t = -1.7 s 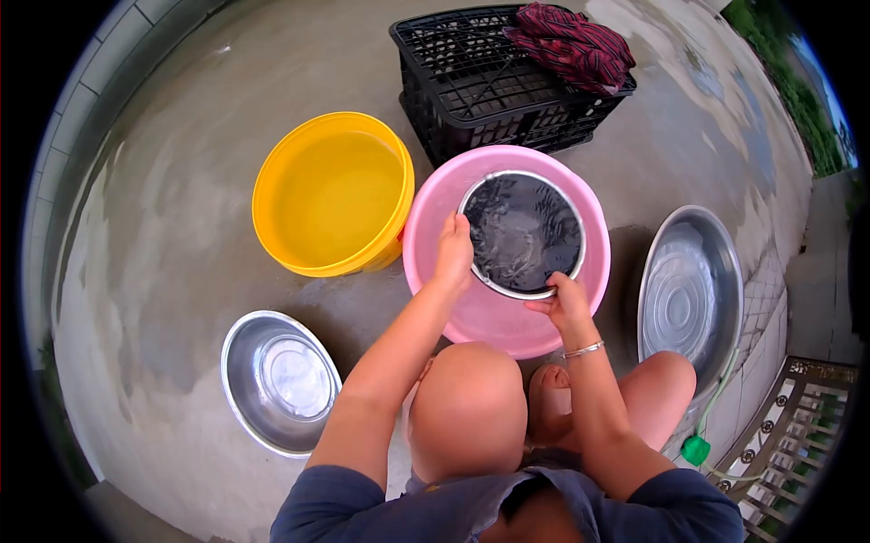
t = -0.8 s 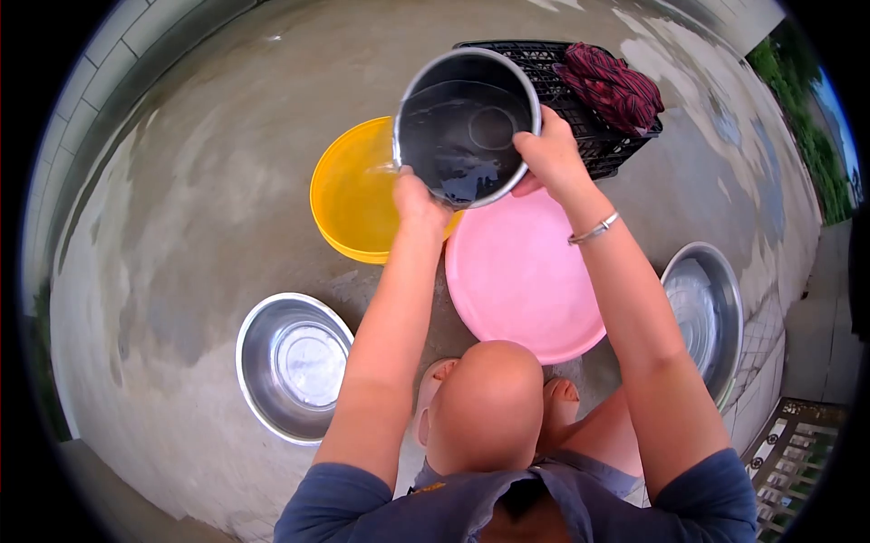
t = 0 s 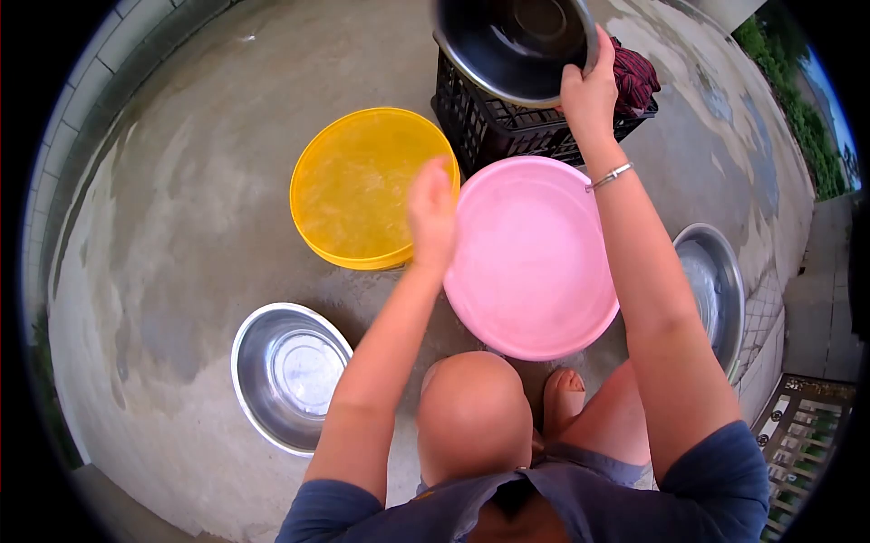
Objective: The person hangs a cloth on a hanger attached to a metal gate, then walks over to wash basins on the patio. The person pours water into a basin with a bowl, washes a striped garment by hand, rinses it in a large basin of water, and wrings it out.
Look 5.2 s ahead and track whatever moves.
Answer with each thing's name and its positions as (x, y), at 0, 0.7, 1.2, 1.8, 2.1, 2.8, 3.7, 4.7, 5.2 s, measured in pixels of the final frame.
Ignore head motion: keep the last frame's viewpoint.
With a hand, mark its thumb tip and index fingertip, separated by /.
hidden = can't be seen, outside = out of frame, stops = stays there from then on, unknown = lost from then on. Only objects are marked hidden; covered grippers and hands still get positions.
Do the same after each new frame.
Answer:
small steel bowl: (517, 38) (520, 58) stops
red and black striped garment: (633, 77) (608, 64) (659, 82) (615, 243) (545, 266) (540, 270) (556, 271) (542, 264) (541, 262)
left hand: (445, 176)/(447, 163) (504, 281)/(500, 280) (496, 280)/(490, 281) (476, 231)/(484, 227) (527, 261)/(509, 220) (503, 255)/(508, 242) (549, 304)/(565, 290) (548, 293)/(556, 284) (539, 293)/(549, 272)
right hand: (568, 64)/(587, 30) (604, 78)/(634, 51) (705, 92)/(719, 97) (660, 236)/(669, 225) (557, 283)/(585, 239) (534, 274)/(552, 268) (537, 250)/(548, 225) (579, 240)/(583, 236) (529, 252)/(537, 248)

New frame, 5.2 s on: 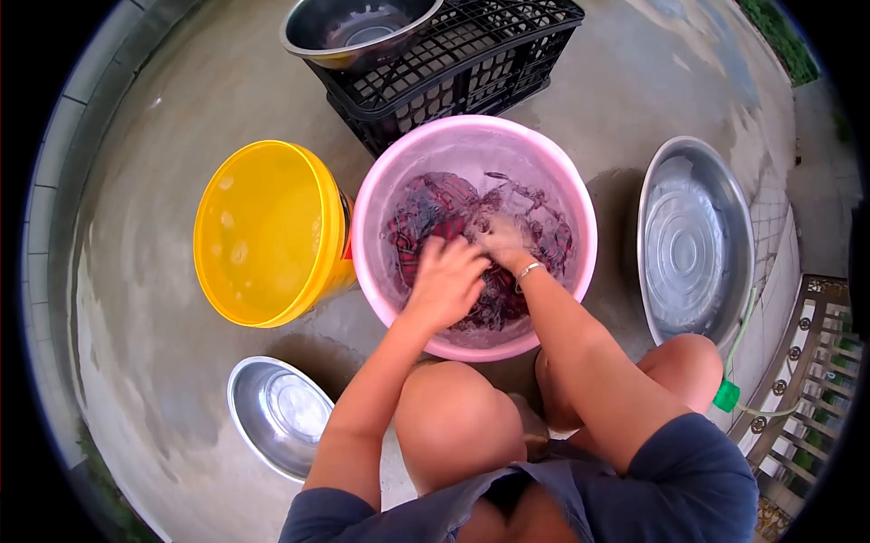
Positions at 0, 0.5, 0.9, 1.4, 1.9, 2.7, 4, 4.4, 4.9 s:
red and black striped garment: (476, 247) (480, 247) (476, 250) (464, 253) (470, 250) (457, 249) (464, 239) (462, 246) (476, 245)
left hand: (478, 288)/(482, 261) (413, 210)/(432, 202) (465, 288)/(475, 253) (418, 174)/(431, 184) (449, 216)/(456, 216) (427, 183)/(441, 164) (460, 247)/(428, 192) (433, 234)/(424, 226) (395, 245)/(391, 228)
right hand: (468, 231)/(480, 220) (433, 213)/(448, 227) (521, 174)/(543, 161) (451, 196)/(459, 187) (479, 178)/(495, 179) (440, 221)/(450, 201) (498, 254)/(520, 229) (457, 217)/(466, 210) (518, 168)/(510, 155)

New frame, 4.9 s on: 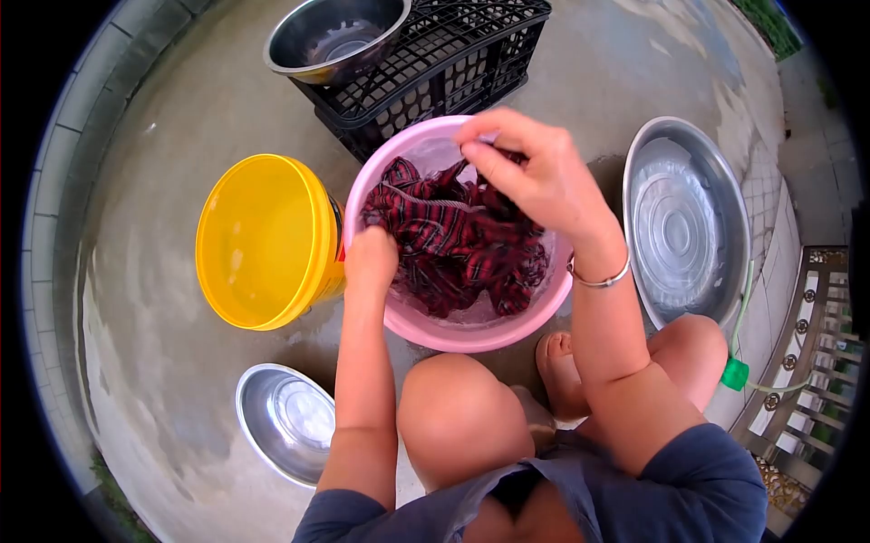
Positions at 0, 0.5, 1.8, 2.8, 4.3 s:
red and black striped garment: (455, 233) (459, 236) (482, 150) (456, 205) (403, 164)
left hand: (385, 244)/(380, 229) (441, 248)/(432, 214) outside (458, 287)/(423, 215) (359, 177)/(374, 166)
right hand: (473, 150)/(467, 140) (497, 244)/(498, 193) (474, 25)/outside (499, 138)/(492, 139) (498, 146)/(429, 142)

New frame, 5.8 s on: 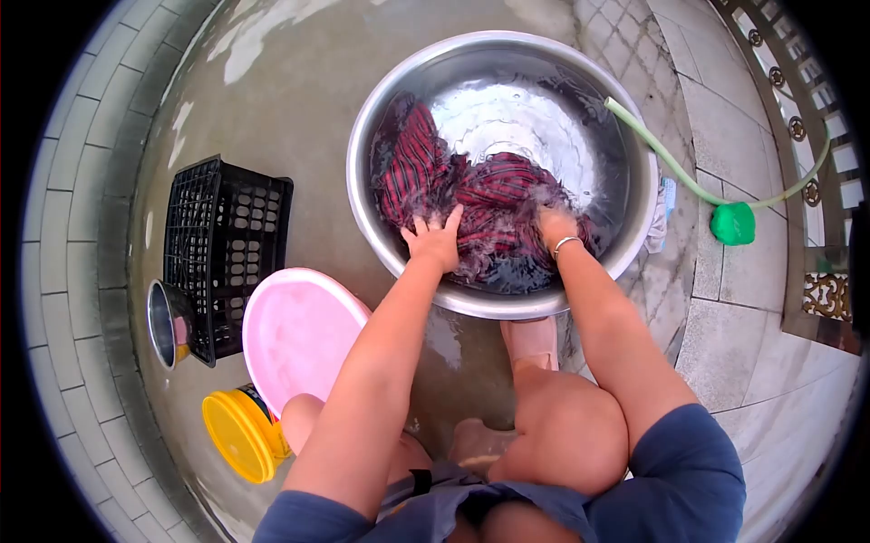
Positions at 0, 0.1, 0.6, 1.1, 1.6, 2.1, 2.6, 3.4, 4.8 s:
red and black striped garment: (476, 201) (470, 204) (471, 203) (486, 211) (477, 202) (476, 190) (477, 183) (496, 184) (483, 185)
left hand: (451, 253)/(453, 206) (460, 259)/(441, 218) (464, 274)/(439, 242) (471, 274)/(453, 262) (456, 188)/(470, 229) (472, 197)/(475, 192) (486, 202)/(479, 168) (510, 144)/(514, 141) (520, 253)/(514, 215)
right hand: (534, 220)/(539, 211) (532, 233)/(538, 228) (511, 245)/(519, 230) (523, 267)/(536, 229) (513, 204)/(527, 184) (531, 174)/(535, 187) (535, 186)/(541, 183) (531, 159)/(530, 172) (512, 188)/(533, 165)

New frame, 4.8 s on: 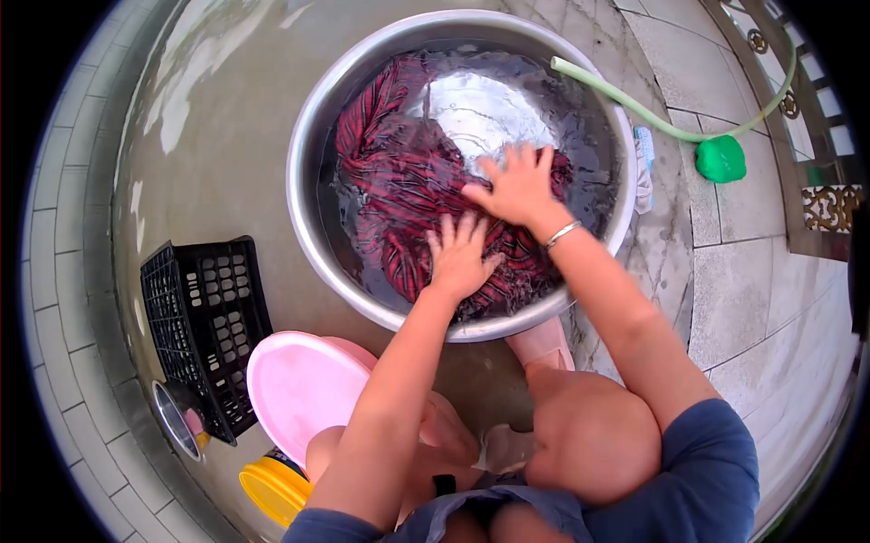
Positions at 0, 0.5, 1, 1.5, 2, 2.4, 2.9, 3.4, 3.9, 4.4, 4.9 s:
red and black striped garment: (438, 197) (442, 201) (466, 214) (488, 216) (481, 210) (454, 177) (458, 187) (460, 177) (488, 191) (477, 186) (473, 186)
left hand: (499, 258)/(482, 218) (385, 198)/(390, 199) (475, 220)/(470, 209) (431, 215)/(407, 201) (407, 184)/(418, 197) (380, 190)/(333, 187) (347, 216)/(353, 211) (420, 243)/(426, 226) (444, 236)/(451, 255) (367, 203)/(387, 199) (486, 235)/(475, 200)
right hand: (470, 192)/(487, 157) (446, 190)/(445, 184) (494, 168)/(499, 164) (487, 174)/(504, 162) (485, 132)/(497, 128) (466, 212)/(470, 151) (520, 178)/(520, 174) (486, 210)/(496, 193) (477, 160)/(487, 138) (388, 224)/(401, 188) (409, 206)/(408, 199)

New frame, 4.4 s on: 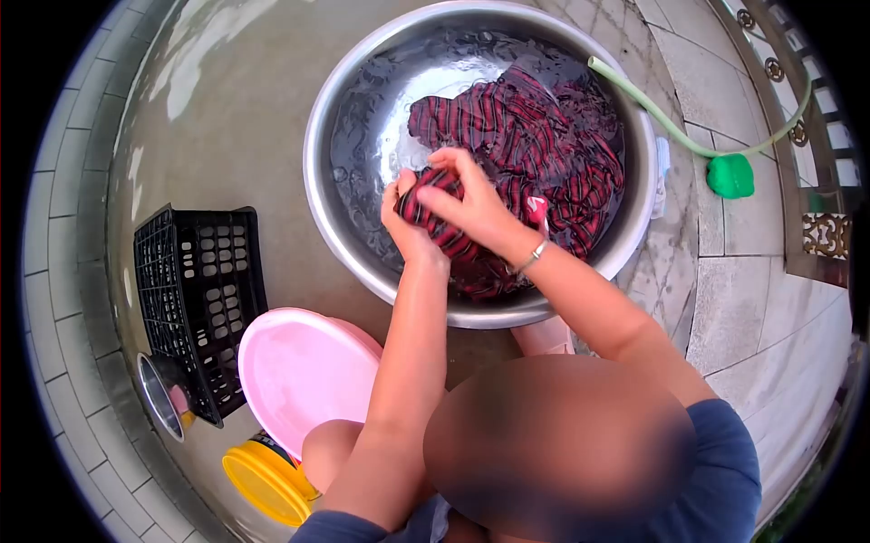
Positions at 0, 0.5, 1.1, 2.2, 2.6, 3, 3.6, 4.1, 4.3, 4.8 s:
red and black striped garment: (514, 170) (513, 168) (500, 176) (497, 168) (500, 170) (488, 168) (498, 158) stops
left hand: (396, 175)/(417, 174) (521, 219)/(509, 184) (411, 182)/(372, 139) (393, 198)/(412, 188) (392, 207)/(402, 213) (368, 195)/(425, 167) (484, 215)/(461, 186) (411, 211)/(428, 217) (398, 206)/(417, 203) (407, 203)/(424, 203)
right hand: (421, 197)/(436, 163) (448, 180)/(445, 174) (482, 243)/(490, 206) (383, 218)/(414, 212) (413, 211)/(424, 181) (406, 187)/(419, 161) (421, 188)/(424, 192) (451, 176)/(459, 176) (411, 194)/(426, 203) (407, 214)/(425, 218)

